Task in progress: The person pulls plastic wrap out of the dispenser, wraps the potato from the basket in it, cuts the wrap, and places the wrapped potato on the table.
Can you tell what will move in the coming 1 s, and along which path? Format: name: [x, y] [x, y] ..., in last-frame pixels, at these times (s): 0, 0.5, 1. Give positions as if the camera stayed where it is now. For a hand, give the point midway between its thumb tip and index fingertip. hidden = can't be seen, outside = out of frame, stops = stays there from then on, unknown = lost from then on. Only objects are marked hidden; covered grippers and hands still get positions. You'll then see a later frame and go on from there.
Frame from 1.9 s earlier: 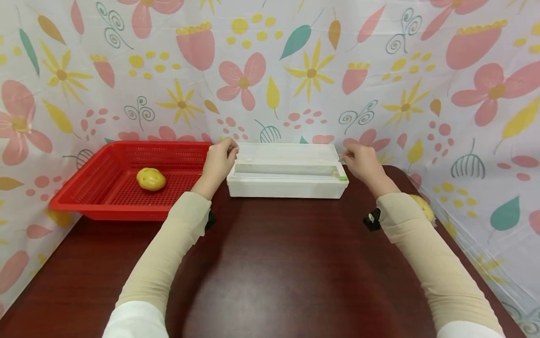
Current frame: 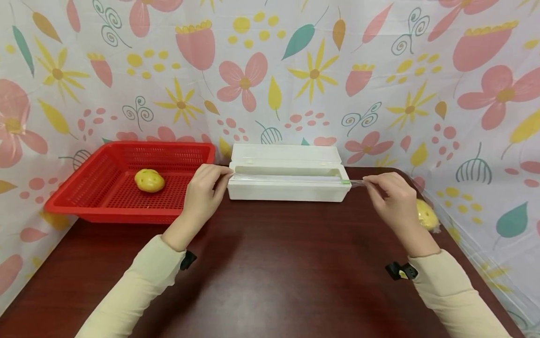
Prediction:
clear plastic wrap: [293, 179] [297, 179] [303, 185]
right hand: [372, 179] [381, 181] [392, 190]

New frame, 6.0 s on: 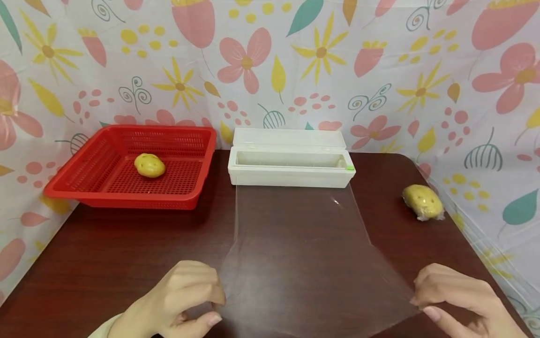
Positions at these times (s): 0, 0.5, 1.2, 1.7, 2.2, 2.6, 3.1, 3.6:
left hand: [228, 309] [230, 311] [248, 310] [247, 278] [229, 216] [200, 157] [177, 123] [168, 119]
right hand: [427, 308] [418, 302] [389, 309] [378, 314] [377, 327] stops

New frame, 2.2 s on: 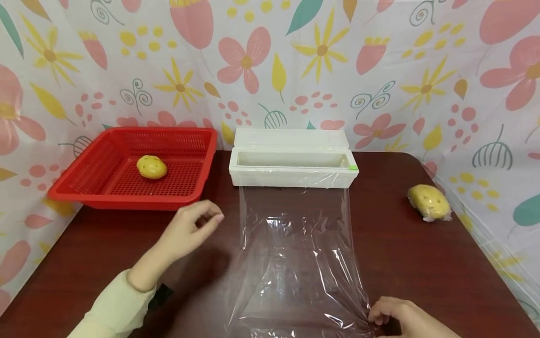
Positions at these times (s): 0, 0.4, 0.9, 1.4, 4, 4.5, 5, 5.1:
left hand: [229, 218] [199, 159] [177, 124] [168, 121] unknown

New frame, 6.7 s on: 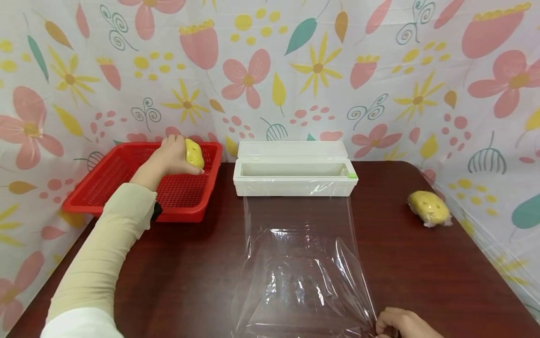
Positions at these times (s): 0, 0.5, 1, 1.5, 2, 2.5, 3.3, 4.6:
yellow potato: [192, 156] [214, 167] [232, 182] [254, 202] [271, 227] [288, 250] [303, 283] [303, 291]
left hand: [202, 157] [224, 169] [244, 185] [265, 203] [282, 228] [299, 250] [314, 285] [314, 294]

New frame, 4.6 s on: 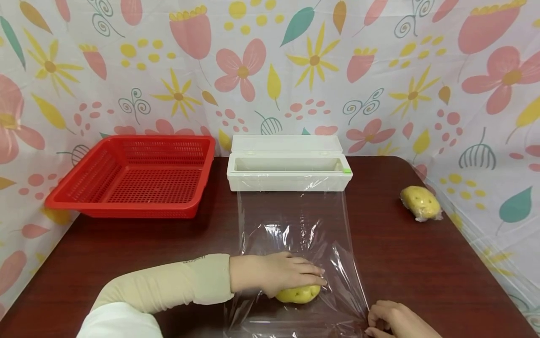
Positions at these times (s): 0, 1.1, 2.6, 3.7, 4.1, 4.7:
left hand: [309, 290] [282, 307] [269, 337] [259, 334] [258, 331] [258, 309]
right hand: [379, 331] [350, 330] [353, 336] [327, 328] [334, 325] [336, 309]

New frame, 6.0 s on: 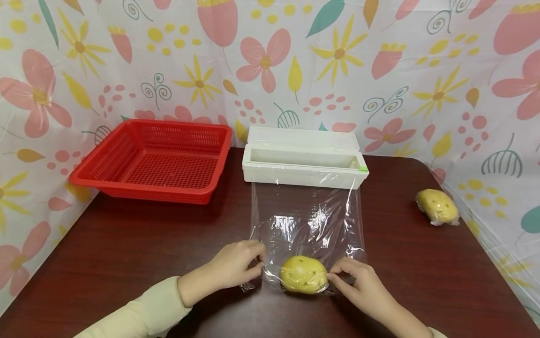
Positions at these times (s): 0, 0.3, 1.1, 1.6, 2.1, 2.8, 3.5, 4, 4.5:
clear plastic wrap: [306, 240] [307, 240] [307, 239] [307, 238] [307, 236] [307, 235] [305, 231] [305, 229] [304, 226]
yellow potato: [303, 275] [303, 275] [304, 274] [304, 274] [303, 273] [302, 268] [304, 262] [305, 260] [305, 258]
left hand: [269, 263] [279, 250] [299, 279] [299, 278] [299, 276] [303, 270] [305, 266] [306, 262] [304, 260]
right hand: [338, 279] [337, 279] [336, 275] [342, 261] [320, 289] [322, 277] [318, 265] [320, 262] [322, 260]

